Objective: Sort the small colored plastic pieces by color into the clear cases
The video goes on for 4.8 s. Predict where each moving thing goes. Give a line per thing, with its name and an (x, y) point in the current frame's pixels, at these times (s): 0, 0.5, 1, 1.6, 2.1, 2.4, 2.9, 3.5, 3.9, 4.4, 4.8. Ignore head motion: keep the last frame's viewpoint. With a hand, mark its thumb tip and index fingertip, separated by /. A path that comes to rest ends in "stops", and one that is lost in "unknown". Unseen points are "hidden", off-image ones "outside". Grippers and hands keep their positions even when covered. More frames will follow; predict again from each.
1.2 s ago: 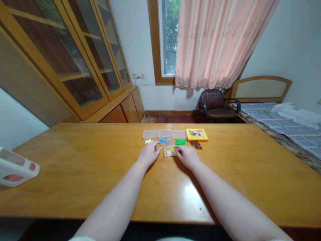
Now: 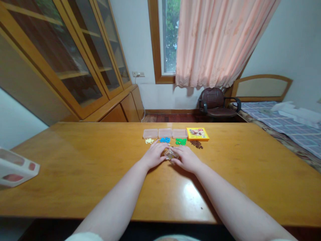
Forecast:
small clear plastic case: (170, 154) (174, 151) (161, 157) (125, 140) stops
larger clear hinged plastic case: (150, 133) (150, 133) (150, 133) (150, 133) (149, 135) (152, 141) (164, 154) (164, 156) (169, 152) stops
pile of pale yellow plastic pieces: (149, 141) (149, 141) (149, 141) (149, 141) (149, 141) (155, 148) (149, 155) (161, 164) (163, 164) (167, 163) (176, 168)
left hand: (167, 158)/(171, 149) (171, 166)/(175, 152) (168, 177)/(163, 156) (144, 144)/(138, 132) (153, 147)/(152, 136) (157, 154)/(154, 141) (172, 171)/(168, 154) (153, 155)/(152, 144) (164, 176)/(161, 159) (185, 187)/(178, 164) (180, 185)/(174, 163)
right hand: (171, 161)/(169, 150) (174, 156)/(174, 146) (173, 156)/(172, 143) (173, 155)/(172, 144) (173, 155)/(171, 144) (173, 155)/(171, 145) (172, 159)/(170, 148) (169, 164)/(168, 150) (174, 159)/(173, 147) (176, 157)/(172, 147) (176, 155)/(173, 147)

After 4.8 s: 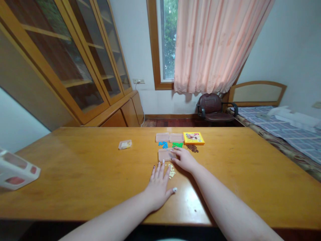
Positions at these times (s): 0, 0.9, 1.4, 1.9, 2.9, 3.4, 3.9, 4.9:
left hand: (175, 188)/(170, 166) (168, 160)/(164, 145) (166, 156)/(163, 145) (168, 157)/(165, 145) (167, 158)/(166, 145) (167, 162)/(164, 142) (167, 165)/(166, 144) (164, 158)/(164, 155)
right hand: (173, 159)/(170, 151) (170, 162)/(171, 146) (169, 160)/(168, 147) (169, 159)/(167, 148) (170, 159)/(167, 149) (178, 147)/(174, 148) unknown

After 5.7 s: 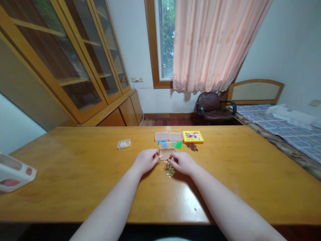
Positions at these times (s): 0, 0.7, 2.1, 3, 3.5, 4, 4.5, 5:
left hand: (159, 157)/(159, 157) (161, 165)/(164, 164) (161, 156)/(163, 153) (167, 163)/(168, 163) (164, 163)/(165, 163) (166, 164)/(165, 165) (163, 157)/(165, 157) (166, 162)/(167, 161)

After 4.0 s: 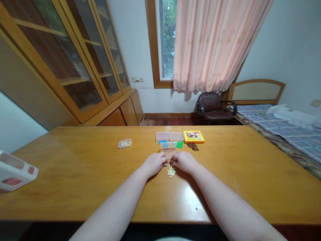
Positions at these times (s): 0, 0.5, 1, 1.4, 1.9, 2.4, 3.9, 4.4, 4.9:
left hand: (167, 164)/(166, 164) (164, 156)/(166, 157) (167, 162)/(168, 161) (168, 165)/(169, 165) (167, 161)/(167, 161) (166, 160)/(167, 160) (167, 166)/(168, 166) (167, 166)/(166, 166) (163, 154)/(165, 153)
right hand: (173, 160)/(173, 162) (175, 159)/(174, 160) (176, 163)/(173, 163) (176, 155)/(174, 155) (175, 164)/(172, 165) stops

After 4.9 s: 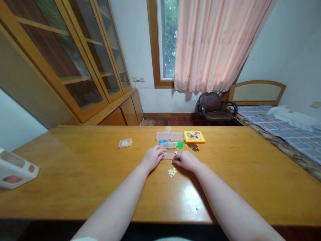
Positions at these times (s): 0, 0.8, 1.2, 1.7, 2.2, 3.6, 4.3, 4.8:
pile of pale yellow plastic pieces: (172, 172) (172, 172) (172, 172) (172, 172) (172, 172) (172, 172) (172, 173) (169, 165)
left hand: (163, 154)/(166, 153) (167, 168)/(168, 167) (167, 170)/(168, 170) (165, 157)/(166, 157) (168, 167)/(171, 167) (166, 163)/(168, 163) (171, 184)/(171, 170) (166, 165)/(167, 163)
right hand: (174, 162)/(173, 163) (175, 165)/(172, 165) (176, 170)/(172, 167) (175, 169)/(172, 167) (175, 168)/(173, 167) (174, 163)/(172, 164) (176, 178)/(175, 171) (175, 164)/(175, 163)

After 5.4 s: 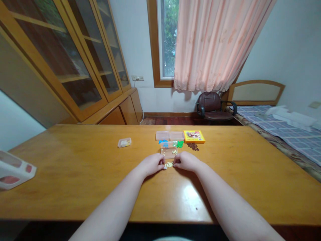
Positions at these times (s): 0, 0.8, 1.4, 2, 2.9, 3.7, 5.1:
left hand: (165, 168)/(164, 165) (165, 165)/(164, 166) (165, 166)/(165, 165) (164, 159)/(165, 159) (166, 165)/(167, 165) (163, 155)/(165, 154) (165, 161)/(165, 162)
right hand: (176, 165)/(175, 165) (174, 163)/(172, 163) (176, 154)/(174, 154) (173, 165)/(173, 164) (173, 164)/(170, 164) (173, 164)/(171, 165) (173, 166)/(171, 166)

